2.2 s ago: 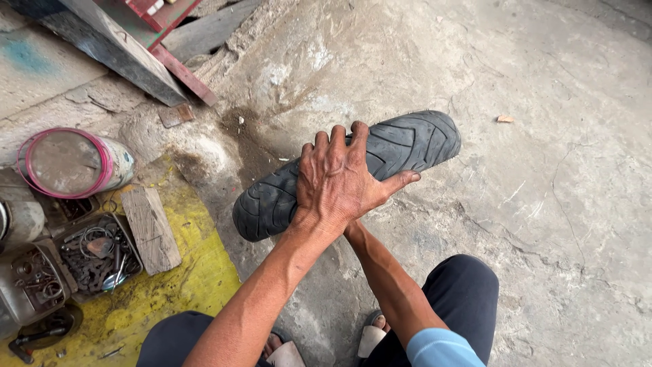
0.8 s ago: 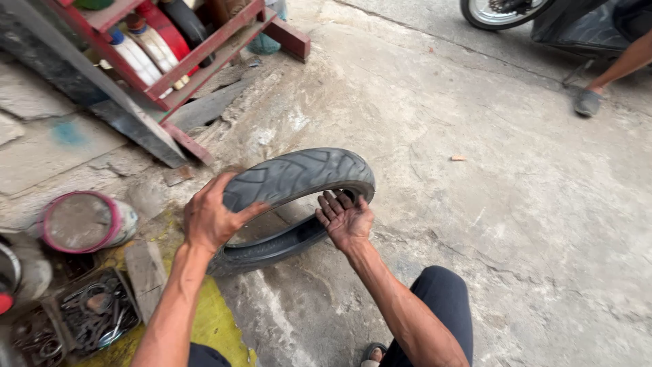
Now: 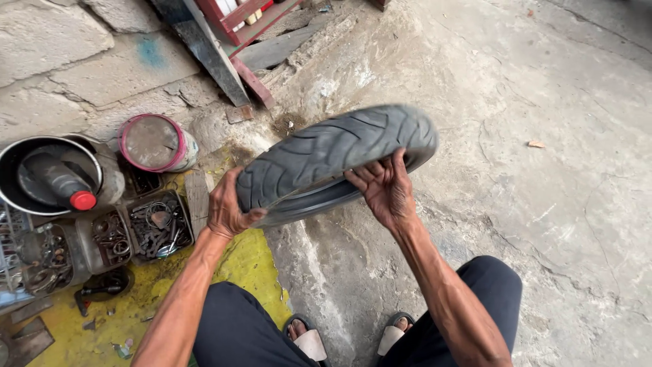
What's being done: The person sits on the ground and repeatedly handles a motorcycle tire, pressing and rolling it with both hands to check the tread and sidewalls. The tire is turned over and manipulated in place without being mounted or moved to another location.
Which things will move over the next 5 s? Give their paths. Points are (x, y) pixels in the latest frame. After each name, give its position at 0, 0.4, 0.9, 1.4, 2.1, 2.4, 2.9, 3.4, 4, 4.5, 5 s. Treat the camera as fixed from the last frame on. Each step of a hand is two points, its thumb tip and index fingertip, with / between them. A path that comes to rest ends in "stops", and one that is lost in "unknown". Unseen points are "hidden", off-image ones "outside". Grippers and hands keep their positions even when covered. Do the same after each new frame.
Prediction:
black motorcycle tire: (336, 165) (390, 157) (357, 191) (375, 185) (369, 164) (366, 165) (325, 175) (329, 200) (404, 154) (400, 151) (416, 165)
left hand: (269, 207)/(248, 162) (356, 183)/(338, 113) (364, 214)/(354, 149) (352, 228)/(363, 164) (391, 194)/(395, 121) (383, 190)/(387, 120) (276, 200)/(258, 137) (271, 216)/(261, 155) (481, 164)/(454, 97) (466, 140)/(442, 80) (506, 163)/(478, 94)
right hand: (402, 147)/(376, 160) (344, 190)/(354, 180) (315, 250)/(317, 237) (383, 191)/(391, 172) (339, 203)/(342, 185) (339, 211)/(342, 194) (329, 216)/(333, 197) (327, 216)/(330, 196) (357, 219)/(361, 198) (358, 224)/(362, 204) (389, 213)/(395, 193)

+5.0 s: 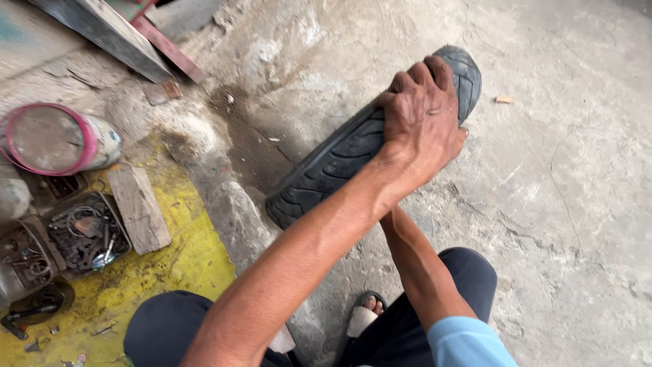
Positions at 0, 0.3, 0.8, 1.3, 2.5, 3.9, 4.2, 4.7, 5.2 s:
black motorcycle tire: (373, 138) (363, 128) (369, 137) (305, 173) (341, 133) (340, 107) (335, 98) (336, 106) (309, 129)
left hand: (466, 134)/(431, 53) (456, 119)/(413, 42) (406, 81)/(369, 51) (318, 205)/(288, 134) (429, 103)/(379, 56) (368, 124)/(356, 34) (365, 103)/(351, 17) (369, 118)/(359, 32) (323, 148)/(341, 63)
right hand: (352, 189)/(358, 165) (339, 202)/(343, 180) (281, 213)/(290, 180) (383, 128)/(343, 112) (319, 195)/(322, 182) (308, 179)/(318, 155) (322, 174)/(326, 143) (389, 30)/(378, 6) (335, 82)/(348, 57)

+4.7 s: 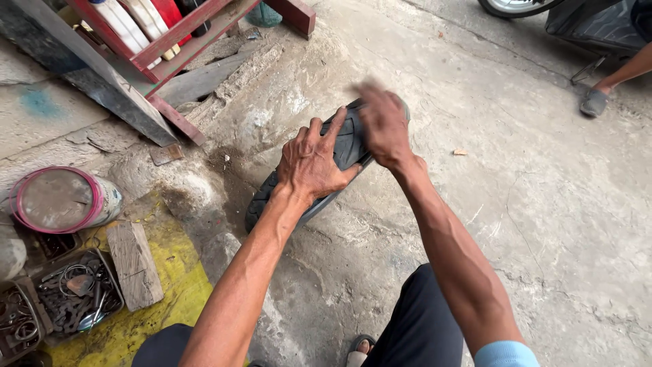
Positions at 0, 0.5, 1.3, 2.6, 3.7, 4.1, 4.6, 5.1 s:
black motorcycle tire: (326, 163) (305, 183) (300, 181) (290, 183) (307, 177) (306, 179) (300, 186) (283, 184)
left hand: (354, 172)/(342, 108) (317, 197)/(329, 131) (327, 187)/(318, 124) (325, 142)/(310, 131) (325, 127)/(309, 144) (319, 135)/(298, 155) (309, 140)/(278, 173) (256, 142)/(230, 175)
right hand: (365, 108)/(355, 90) (326, 145)/(335, 126) (330, 133)/(334, 124) (343, 132)/(345, 122) (354, 132)/(353, 123) (346, 136)/(346, 127) (330, 150)/(334, 136) (279, 151)/(290, 133)

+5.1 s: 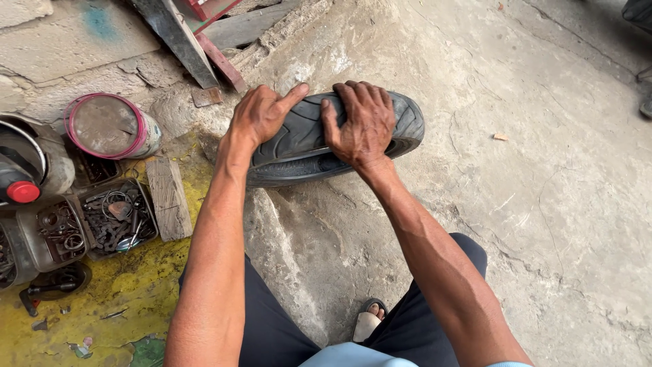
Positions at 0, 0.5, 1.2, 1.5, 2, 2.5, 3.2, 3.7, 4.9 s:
black motorcycle tire: (324, 139) (310, 141) (359, 161) (356, 146) (349, 135) (349, 133) (346, 131) (347, 130) (341, 132)
left hand: (303, 92)/(272, 123) (274, 98)/(249, 134) (428, 140)/(390, 130) (414, 121)/(378, 115) (394, 102)/(358, 102) (377, 90)/(345, 95) (369, 86)/(340, 96) (367, 85)/(340, 97) (356, 86)/(329, 95)
right hand: (327, 103)/(339, 86) (292, 114)/(306, 94) (439, 135)/(435, 120) (430, 120)/(427, 105) (412, 100)/(412, 88) (397, 92)/(395, 82) (393, 90)/(389, 82) (393, 89)/(388, 82) (376, 86)/(379, 76)

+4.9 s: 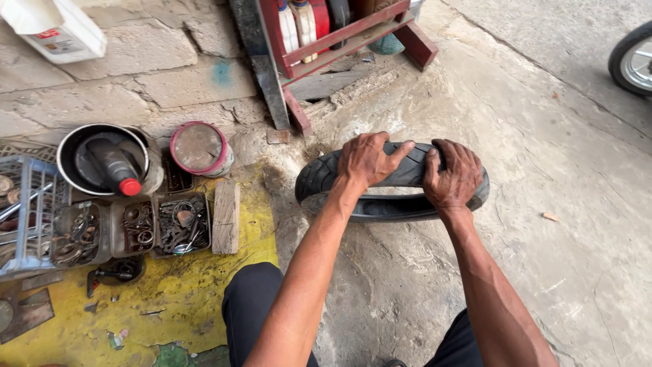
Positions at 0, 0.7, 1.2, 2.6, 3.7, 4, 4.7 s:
black motorcycle tire: (392, 182) (389, 181) (390, 182) (388, 181) (380, 182) (373, 180) (365, 181)
left hand: (412, 146)/(386, 149) (395, 142)/(379, 150) (394, 143)/(379, 148) (393, 143)/(376, 145) (379, 141)/(363, 148) (361, 140)/(350, 146) (344, 143)/(335, 152)
right hand: (431, 148)/(435, 140) (430, 151)/(432, 140) (431, 154)/(432, 142) (428, 154)/(429, 142) (411, 153)/(415, 140) (393, 149)/(400, 136) (375, 153)/(384, 138)

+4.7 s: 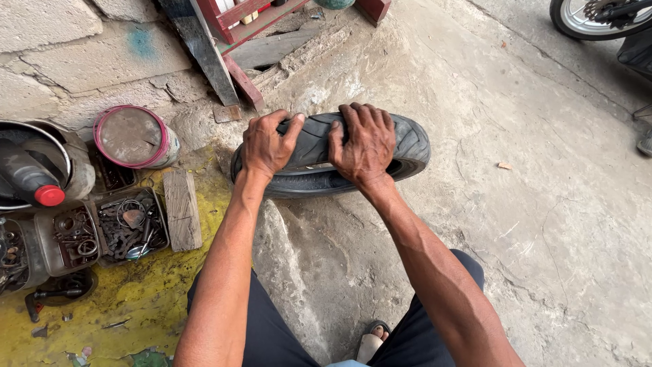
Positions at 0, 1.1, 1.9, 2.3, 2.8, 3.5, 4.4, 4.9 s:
black motorcycle tire: (329, 156) (372, 161) (377, 158) (379, 160) (373, 160) (361, 154) (355, 154) (354, 153)
left hand: (301, 116)/(293, 127) (419, 129)/(393, 132) (426, 128)/(400, 130) (433, 130)/(405, 132) (416, 126)/(391, 129) (357, 109)/(354, 121) (343, 113)/(341, 113) (343, 112)/(341, 111)
right hand: (337, 124)/(345, 106) (448, 138)/(442, 123) (455, 137)/(448, 124) (460, 138)/(452, 125) (446, 135)/(441, 122) (419, 131)/(415, 112) (403, 124)/(399, 106) (401, 123)/(398, 105)

